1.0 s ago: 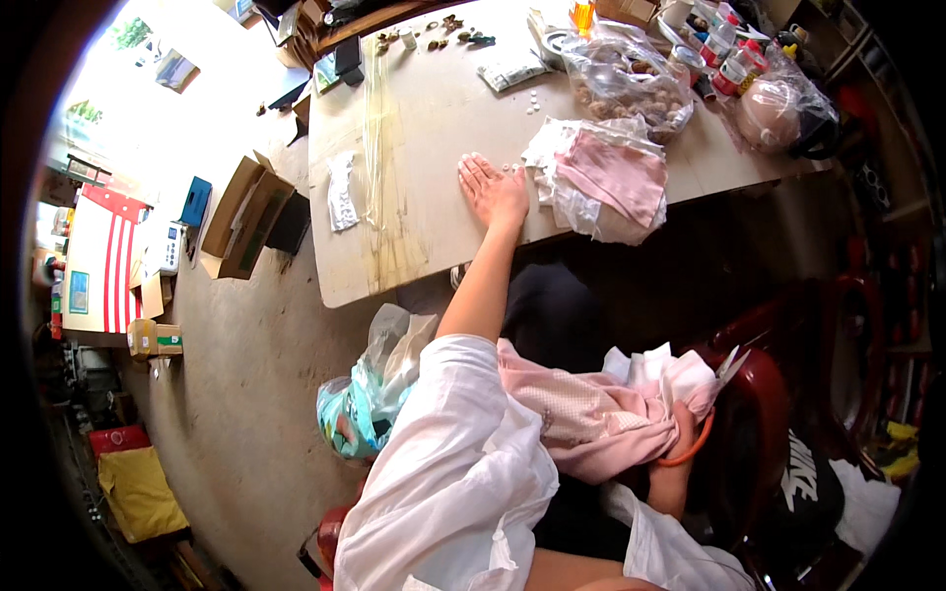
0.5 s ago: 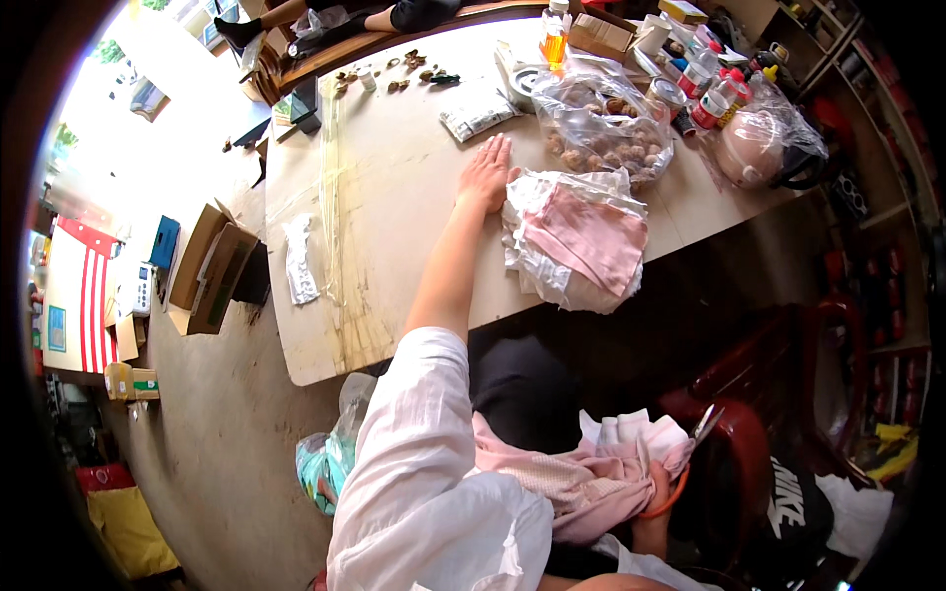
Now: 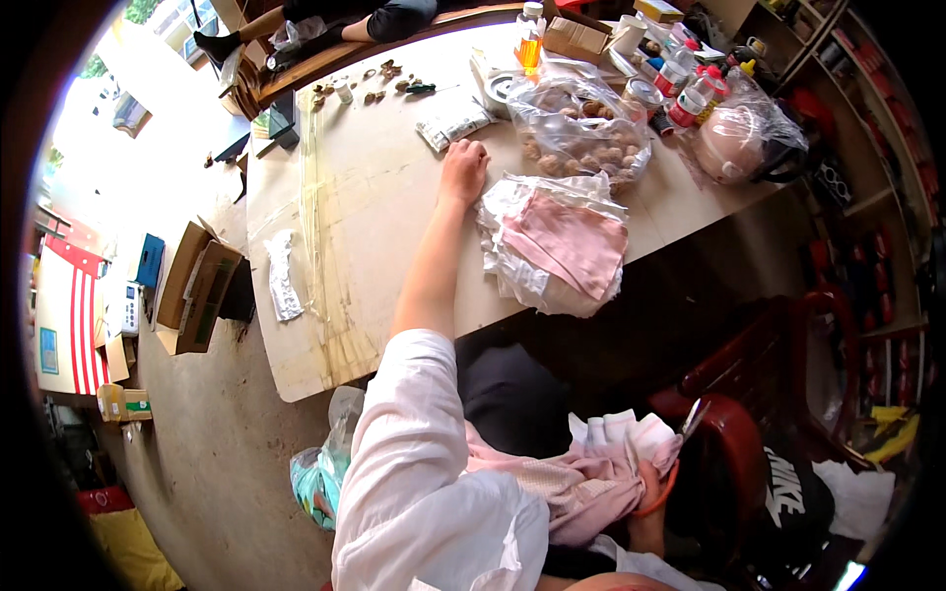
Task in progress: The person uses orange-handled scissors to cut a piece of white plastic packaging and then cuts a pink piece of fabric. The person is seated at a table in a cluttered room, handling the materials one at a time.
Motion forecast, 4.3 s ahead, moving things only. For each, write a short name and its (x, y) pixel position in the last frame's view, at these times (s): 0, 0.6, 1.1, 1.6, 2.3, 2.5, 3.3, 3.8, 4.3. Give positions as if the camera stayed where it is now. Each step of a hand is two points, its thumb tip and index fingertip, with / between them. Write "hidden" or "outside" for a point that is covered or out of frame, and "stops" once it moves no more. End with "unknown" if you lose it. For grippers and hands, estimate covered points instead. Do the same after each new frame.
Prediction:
pink fabric garment: (569, 488) (546, 481) (537, 459) (274, 314) (383, 308) (381, 316) (387, 308) (369, 346) (363, 351)
orange-handled scissors: (676, 448) (671, 452) (727, 432) (639, 203) (561, 256) (569, 281) (508, 340) (437, 373) (405, 382)
left hand: (484, 155)/(479, 154) (453, 437)/(456, 420) (423, 435)/(430, 424) (161, 314)/(163, 294) (299, 335)/(300, 321) (302, 339)/(301, 334) (323, 308)/(332, 308) (293, 360)/(321, 349) (355, 383)/(354, 376)
right hand: (644, 464)/(658, 435) (636, 464)/(651, 426) (697, 434)/(707, 377) (549, 183)/(569, 158) (516, 266)/(538, 258) (523, 280)/(549, 273) (483, 347)/(516, 329) (412, 390)/(421, 375) (391, 399)/(394, 385)

